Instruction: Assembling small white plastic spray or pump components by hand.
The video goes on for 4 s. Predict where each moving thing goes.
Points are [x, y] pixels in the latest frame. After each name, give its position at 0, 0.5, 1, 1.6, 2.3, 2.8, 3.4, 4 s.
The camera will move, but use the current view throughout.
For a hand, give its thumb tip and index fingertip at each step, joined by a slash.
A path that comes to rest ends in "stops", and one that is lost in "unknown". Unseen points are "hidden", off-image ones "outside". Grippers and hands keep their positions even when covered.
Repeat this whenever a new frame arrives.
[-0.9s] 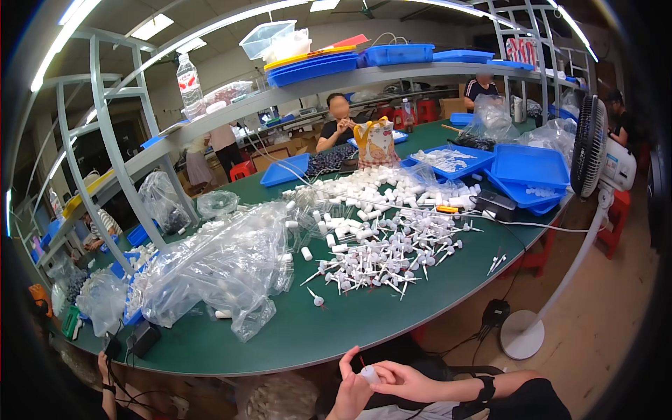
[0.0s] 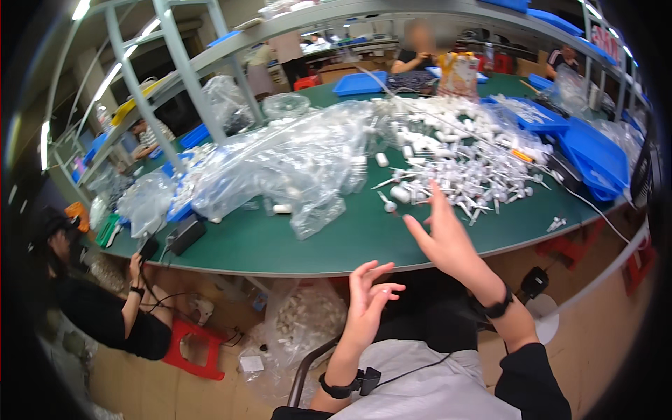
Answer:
small black object: hidden hidden hidden hidden [494, 123] [494, 123] [495, 120] [524, 90]
left hand: [385, 286]/[376, 262] [368, 297]/[369, 279] [361, 296]/[363, 284] [403, 245]/[406, 238] [367, 247]/[364, 243] [371, 239]/[371, 233] [360, 245]/[359, 241] [376, 229]/[376, 226]
right hand: [412, 220]/[436, 184] [421, 352]/[446, 204] [424, 269]/outside unknown

